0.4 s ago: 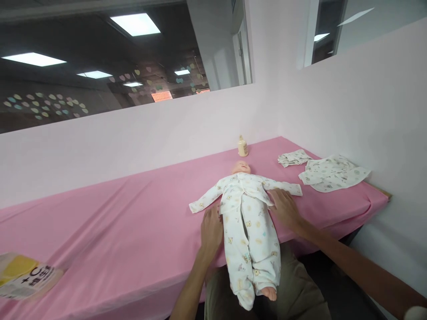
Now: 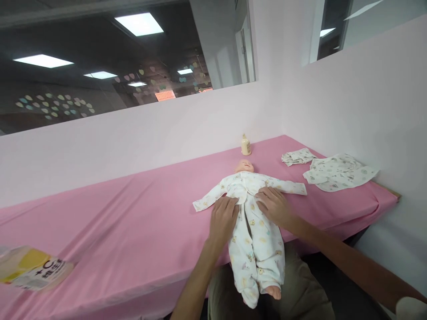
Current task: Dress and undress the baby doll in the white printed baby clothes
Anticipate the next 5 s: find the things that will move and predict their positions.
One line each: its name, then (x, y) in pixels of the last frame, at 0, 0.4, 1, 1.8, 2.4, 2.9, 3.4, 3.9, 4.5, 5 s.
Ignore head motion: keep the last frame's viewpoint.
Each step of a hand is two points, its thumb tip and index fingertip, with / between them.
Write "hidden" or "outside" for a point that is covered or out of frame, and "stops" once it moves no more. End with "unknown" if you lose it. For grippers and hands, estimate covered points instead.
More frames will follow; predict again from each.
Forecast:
white printed baby shirt: (246, 187) (247, 187) (247, 187) (246, 189) (248, 195) stops
left hand: (234, 205)/(238, 203) (241, 201)/(240, 207) (239, 202)/(238, 209) (243, 208)/(243, 213) (239, 191)/(242, 195) (240, 179)/(243, 179) (244, 171)/(241, 176) (239, 178)/(239, 181) stops
right hand: (261, 199)/(257, 202) (279, 195)/(269, 189) (262, 202)/(259, 199) (258, 201)/(261, 205) (242, 176)/(246, 175) (246, 173)/(245, 175) (245, 173)/(249, 172) (244, 180)/(243, 182) (246, 177)/(248, 179) (246, 179)/(250, 178)

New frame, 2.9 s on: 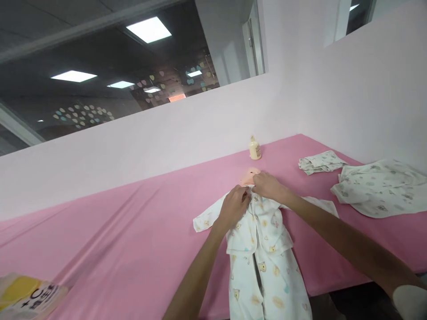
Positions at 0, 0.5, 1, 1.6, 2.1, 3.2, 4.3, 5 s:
left hand: (248, 195)/(251, 195) (252, 186)/(250, 192) (246, 196)/(247, 199) (247, 194)/(248, 200) (248, 196)/(248, 201) (244, 215)/(251, 215) (248, 214)/(253, 217) (250, 213)/(254, 216)
right hand: (256, 186)/(255, 188) (254, 187)/(260, 187) (253, 198)/(252, 199) (255, 194)/(259, 197) (256, 197)/(261, 196) (260, 212)/(259, 216) (260, 215)/(267, 219) (259, 213)/(264, 221)

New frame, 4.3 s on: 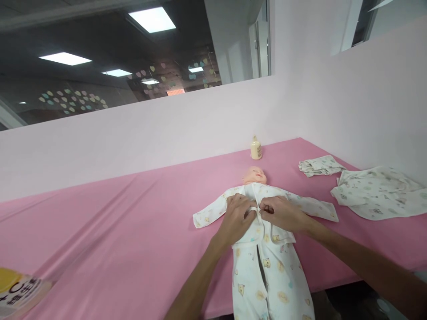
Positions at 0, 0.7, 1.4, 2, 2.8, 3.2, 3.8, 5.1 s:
white printed baby shirt: (260, 213) (260, 212) (281, 205) (280, 200) (223, 224) (224, 220) hidden (304, 208)
left hand: (252, 210)/(257, 213) (254, 209)/(258, 212) (208, 207)/(212, 202) (220, 195)/(219, 198) (210, 202)/(210, 207) (211, 204)/(211, 206) unknown
right hand: (265, 212)/(272, 216) (264, 210)/(268, 218) (314, 197)/(315, 197) (233, 209)/(227, 201) (226, 207)/(219, 201) (224, 200)/(224, 197) (203, 213)/(201, 200) (330, 189)/(331, 187)

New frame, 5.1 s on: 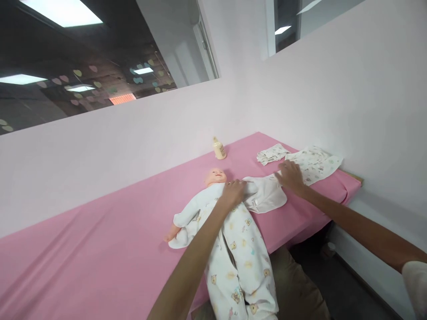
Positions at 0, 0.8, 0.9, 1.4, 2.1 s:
baby doll: (223, 216) (223, 214) (223, 215) (226, 214) (224, 204)
white printed baby shirt: (262, 194) (263, 200) (263, 201) (249, 203) (249, 203)
white printed baby pants: (240, 261) (240, 261) (240, 261) (240, 261) (238, 247)
left hand: (243, 192)/(246, 185) (256, 191)/(257, 184) (256, 189)/(257, 182) (226, 180)/(227, 185) (200, 211)/(201, 215)
right hand: (276, 173)/(278, 171) (278, 186)/(276, 186) (278, 187)/(276, 186) (246, 199)/(246, 204) (231, 188)/(227, 197)

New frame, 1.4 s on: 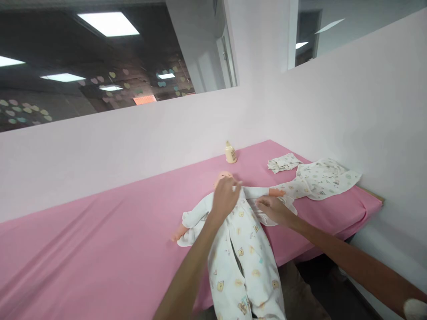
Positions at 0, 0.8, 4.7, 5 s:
baby doll: (236, 217) (235, 206) hidden hidden
white printed baby pants: (244, 261) (246, 252) (243, 260) (246, 268)
left hand: (240, 182)/(240, 188) (210, 210)/(211, 215) unknown
right hand: (258, 204)/(257, 209) (244, 191)/(239, 200) (221, 233)/(220, 239) (253, 234)/(243, 232)

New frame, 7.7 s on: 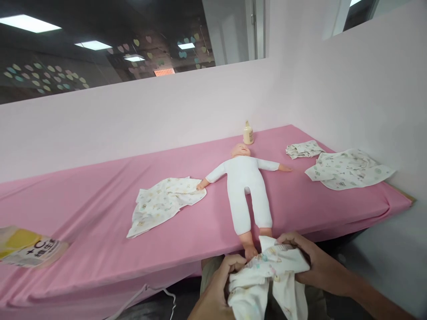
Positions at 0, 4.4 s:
right hand: (291, 278)/(276, 248) (321, 176)/(319, 171)

